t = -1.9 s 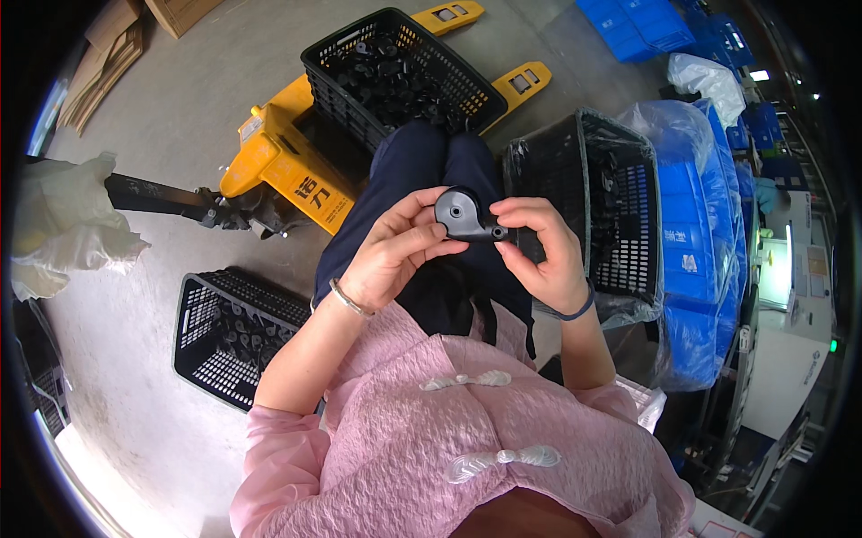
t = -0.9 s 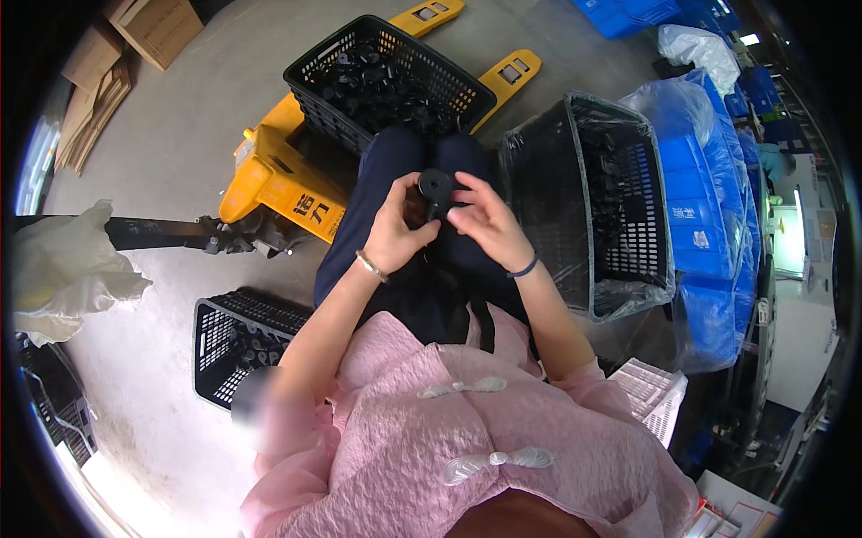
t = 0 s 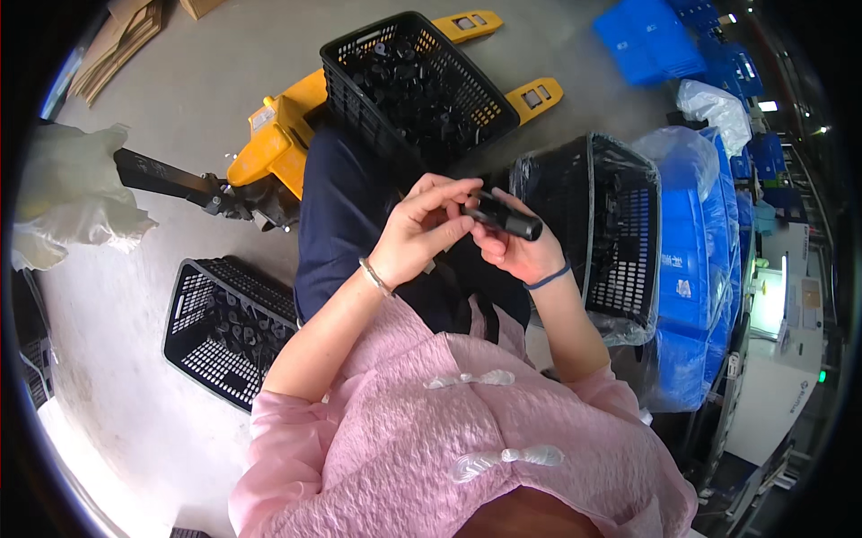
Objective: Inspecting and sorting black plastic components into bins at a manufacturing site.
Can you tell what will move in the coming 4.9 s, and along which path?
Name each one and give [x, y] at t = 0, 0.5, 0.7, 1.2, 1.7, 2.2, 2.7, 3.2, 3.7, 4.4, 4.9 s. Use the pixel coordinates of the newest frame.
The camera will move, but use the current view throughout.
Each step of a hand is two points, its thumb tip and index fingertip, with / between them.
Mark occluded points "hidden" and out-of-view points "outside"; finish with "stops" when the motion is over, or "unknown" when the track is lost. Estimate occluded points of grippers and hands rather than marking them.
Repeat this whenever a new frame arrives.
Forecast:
black plastic caster housing: [502, 217] [475, 216] [471, 200] [473, 209] hidden hidden hidden hidden hidden hidden hidden
left hand: [465, 226]/[477, 184] [459, 215]/[468, 193] [446, 201]/[454, 184] [449, 202]/[458, 174] [465, 244]/[465, 237] [450, 225]/[444, 225] [474, 233]/[469, 241] [477, 227]/[474, 235] [486, 221]/[481, 235] [471, 227]/[465, 228] [481, 239]/[479, 240]
right hand: [502, 189]/[471, 200] [503, 192]/[488, 183] [515, 201]/[492, 199] [503, 224]/[500, 195] [622, 222]/[643, 203] [419, 150]/[430, 144] [368, 165]/[378, 143] [363, 152]/[376, 141] [365, 154]/[369, 144] [419, 149]/[418, 139] [393, 184]/[385, 165]

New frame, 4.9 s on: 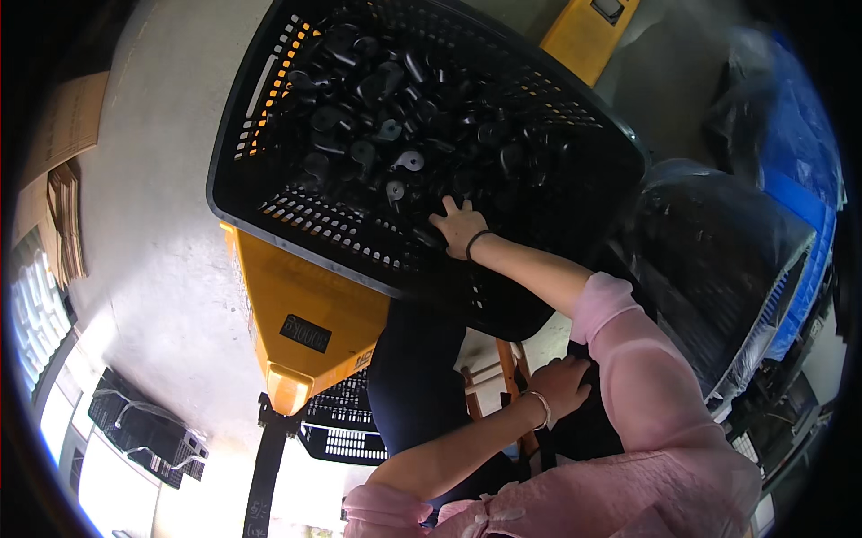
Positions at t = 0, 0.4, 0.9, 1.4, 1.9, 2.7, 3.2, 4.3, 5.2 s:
bunch of black plastic caster housings: hidden [441, 211] [515, 232] [519, 427] [518, 490] [524, 471] [516, 534] [517, 518] [513, 502]
left hand: [584, 387]/[583, 367] [583, 387]/[577, 371] [547, 302]/[554, 305] [505, 393]/[539, 357] [504, 473]/[543, 445] [497, 451]/[538, 432] [501, 523]/[535, 492] [511, 497]/[526, 484] [506, 503]/[519, 494]
right hand: [452, 251]/[429, 219] [446, 237]/[442, 220] [524, 231]/[521, 224] [509, 465]/[509, 423] [530, 518]/[520, 475] [469, 267]/[458, 229] outside/[489, 537] [536, 526]/outside [540, 518]/[530, 535]

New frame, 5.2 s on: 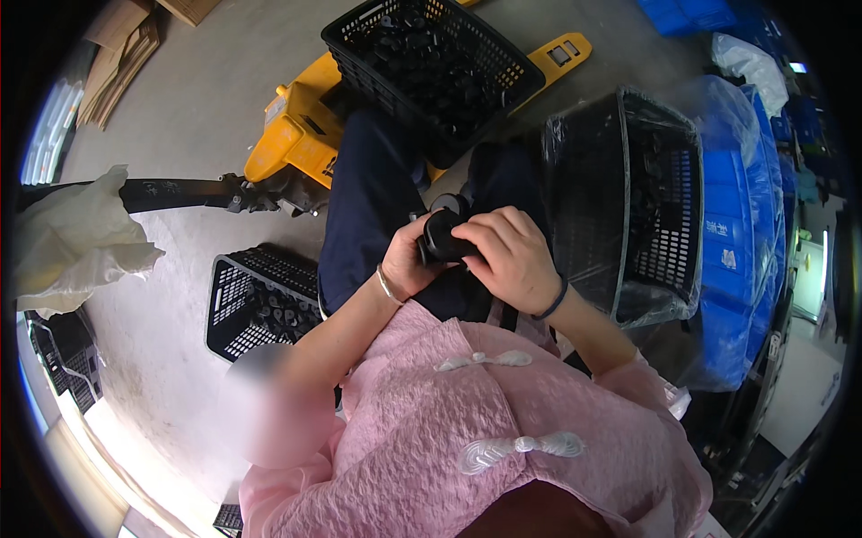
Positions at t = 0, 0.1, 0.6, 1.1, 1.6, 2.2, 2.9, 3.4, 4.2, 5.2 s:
bunch of black plastic caster housings: [439, 237] [443, 236] [447, 235] [449, 235] [450, 235] [452, 240] [451, 245] [456, 244] [456, 243] [452, 267]
black plastic caster housing: [451, 235] [483, 236] [511, 219] [523, 203] [514, 193] hidden hidden hidden hidden hidden
black plastic caster housing: hidden hidden hidden hidden hidden hidden [483, 221] [537, 181] [546, 128] hidden
right hand: [472, 256]/[462, 230] [481, 246]/[475, 215] [503, 228]/[505, 201] [523, 222]/[512, 186] [522, 216]/[507, 177] [663, 195]/[690, 179] [494, 240]/[494, 201] [561, 202]/[537, 196] [565, 161]/[540, 139] [517, 239]/[505, 209]

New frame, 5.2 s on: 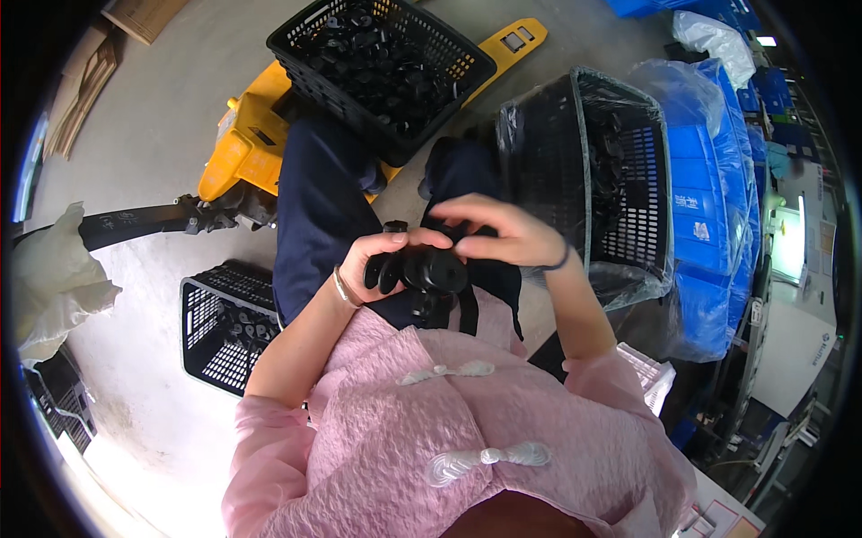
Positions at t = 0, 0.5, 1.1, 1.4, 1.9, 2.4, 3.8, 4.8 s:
bunch of black plastic caster housings: [404, 272] [394, 251] [396, 247] [409, 251] [408, 250] [414, 254] [407, 252] [387, 247]
black plastic caster housing: [439, 269] [459, 222] [449, 212] [450, 205] [446, 212] [447, 246] [462, 190] hidden
left hand: [400, 232]/[446, 238] [379, 209]/[423, 208] [392, 218]/[420, 215] [423, 231]/[429, 216] [428, 227]/[430, 221] [434, 245]/[432, 235] [412, 228]/[426, 230] [396, 214]/[415, 193]
right hand: [470, 236]/[455, 206] [475, 217]/[472, 197] [472, 215]/[473, 196] [469, 216]/[471, 187] [469, 216]/[460, 195] [432, 220]/[435, 212] [488, 209]/[482, 174] [473, 215]/[464, 196]

